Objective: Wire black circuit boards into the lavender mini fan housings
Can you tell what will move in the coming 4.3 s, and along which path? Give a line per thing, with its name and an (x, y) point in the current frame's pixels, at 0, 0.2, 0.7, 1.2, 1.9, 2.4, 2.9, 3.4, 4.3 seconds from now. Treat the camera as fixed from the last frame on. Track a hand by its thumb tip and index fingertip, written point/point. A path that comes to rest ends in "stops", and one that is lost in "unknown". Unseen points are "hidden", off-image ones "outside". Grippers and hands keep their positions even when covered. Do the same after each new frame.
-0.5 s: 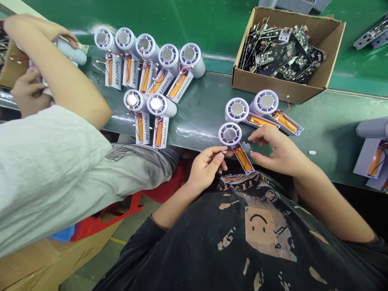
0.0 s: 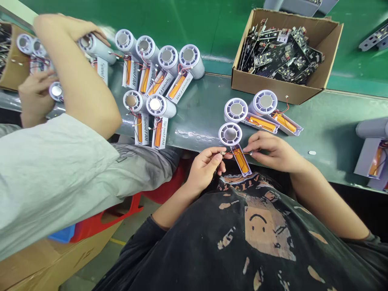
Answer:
black circuit board: (220, 160) (219, 163) (225, 160) (225, 163) (223, 165) (224, 164) stops
left hand: (223, 154)/(225, 151) (225, 154)/(225, 151) (230, 157)/(226, 154) (231, 161)/(228, 158) (230, 160)/(226, 158) (232, 159)/(228, 155) (232, 159)/(228, 156) stops
right hand: (250, 153)/(243, 152) (241, 157)/(237, 158) (233, 156)/(233, 162) (233, 155)/(237, 166) (231, 155)/(232, 162) (235, 153)/(235, 161) (237, 152)/(237, 161) (233, 156)/(236, 165) (232, 154)/(233, 159)

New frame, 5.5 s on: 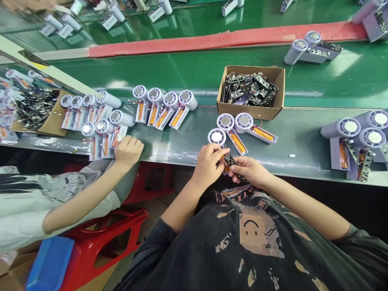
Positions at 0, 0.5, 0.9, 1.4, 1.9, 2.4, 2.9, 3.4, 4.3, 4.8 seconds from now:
lavender mini fan housing: (217, 139) (217, 139) (217, 139) (217, 139) (217, 139) (217, 139) (217, 139) (218, 151) (215, 155) (215, 155)
black circuit board: (233, 166) (231, 169) (227, 170) (228, 169) (227, 168) (227, 166) (228, 167) (228, 162) (226, 159) (225, 160)
left hand: (220, 158)/(229, 150) (221, 161)/(225, 162) (214, 160)/(219, 158) (212, 159)/(214, 157) (212, 156)/(212, 160) (212, 165)/(214, 156) (212, 164)/(217, 158) (205, 158)/(219, 146) (218, 163)/(211, 147) (219, 161)/(208, 141)
right hand: (228, 168)/(228, 168) (224, 167)/(227, 170) (223, 168)/(223, 173) (223, 166)/(224, 171) (222, 163)/(224, 169) (221, 162)/(224, 168) (223, 164)/(225, 160) (227, 163)/(221, 160) (228, 162)/(223, 154) (226, 165)/(224, 150)

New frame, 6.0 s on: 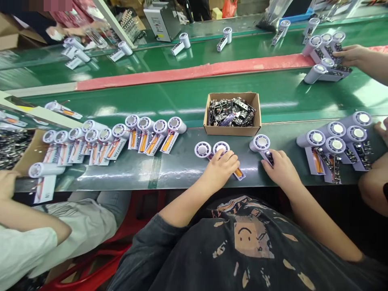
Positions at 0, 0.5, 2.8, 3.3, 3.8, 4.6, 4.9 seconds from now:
lavender mini fan housing: (225, 154) (214, 162) (213, 159) (213, 159) (213, 159) (213, 159) (212, 155)
left hand: (230, 166)/(239, 163) (211, 180)/(225, 173) unknown
right hand: (263, 161)/(266, 151) (269, 169)/(268, 162) (269, 170)/(268, 161) (253, 191)/(252, 185) unknown

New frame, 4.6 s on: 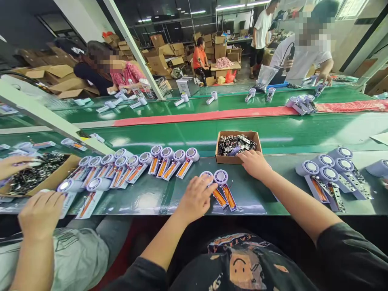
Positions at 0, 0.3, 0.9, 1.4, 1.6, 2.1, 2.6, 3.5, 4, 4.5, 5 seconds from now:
lavender mini fan housing: (267, 174) (267, 174) (283, 173) (280, 165) stops
lavender mini fan housing: (207, 179) (207, 179) (207, 179) (208, 187) (208, 187) (222, 198) (225, 198) (221, 206) (220, 206) (219, 203) (221, 202)
lavender mini fan housing: (223, 184) (221, 182) (221, 192) (222, 191) (224, 189) (228, 181) stops
black circuit board: hidden hidden hidden hidden hidden hidden (236, 154) (245, 176) (242, 180) (258, 175) (244, 198)
left hand: (207, 196)/(217, 184) (228, 200)/(237, 196) (222, 211)/(233, 210) (200, 203)/(209, 189) (200, 194)/(209, 180) (223, 200)/(218, 190) (220, 206)/(214, 187) (216, 212)/(215, 192) (218, 213)/(217, 191) (215, 205)/(220, 195) (225, 198)/(231, 194)
right hand: (244, 162)/(239, 158) (238, 168)/(234, 169) (280, 181)/(282, 176) (225, 212)/(225, 190) (236, 201)/(230, 184) (239, 178)/(235, 177) (240, 155)/(236, 154) (252, 176)/(248, 173) (247, 184)/(240, 179) (260, 181)/(260, 179) (251, 190)/(247, 196)

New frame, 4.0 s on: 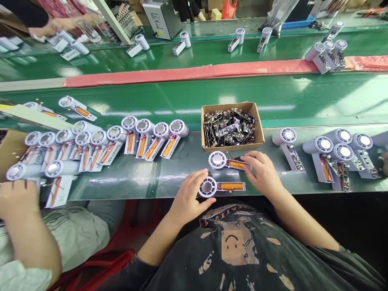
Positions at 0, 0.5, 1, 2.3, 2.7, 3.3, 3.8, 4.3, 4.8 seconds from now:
black circuit board: (241, 160) (261, 155) (245, 187) (178, 183) (179, 183) (180, 183) (180, 179) (186, 195) (209, 195)
left hand: (213, 196)/(211, 174) (209, 191)/(214, 182) (221, 188)/(228, 183) (181, 179)/(181, 176) (181, 179)/(182, 176) (181, 179)/(183, 175) (180, 177)/(184, 171) (191, 193)/(195, 183) (205, 194)/(213, 187)
right hand: (246, 164)/(239, 158) (263, 163)/(263, 160) (254, 177)/(248, 185) (257, 176)/(250, 173) (256, 173)/(248, 171) (235, 132)/(231, 132) (237, 192)/(227, 187) (229, 198)/(222, 191) (232, 185)/(232, 189)

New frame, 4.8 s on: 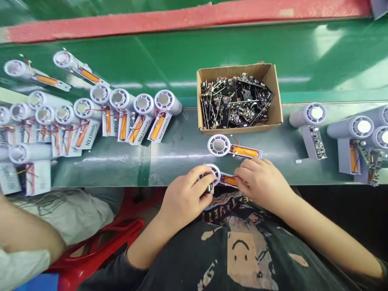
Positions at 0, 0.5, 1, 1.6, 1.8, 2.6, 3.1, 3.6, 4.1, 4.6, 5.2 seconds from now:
lavender mini fan housing: (217, 176) (222, 175) (219, 165) (209, 174) stops
black circuit board: (210, 187) (227, 193) (221, 184) (206, 201) (196, 189) (191, 190) (200, 190) (199, 194) (205, 188) stops
left hand: (205, 186)/(214, 178) (222, 183)/(224, 182) (217, 178)/(223, 179) (206, 193)/(211, 189) (212, 187)/(210, 187) (205, 186)/(208, 183) (210, 185)/(211, 186) (202, 192)/(205, 183) (206, 189)/(212, 182) stops
right hand: (237, 176)/(237, 180) (238, 167)/(240, 166) (230, 187)/(227, 184) (219, 184)/(216, 183) (214, 187)/(209, 184) (216, 181)/(215, 182) (214, 184)/(212, 183) (215, 180)/(218, 187) stops

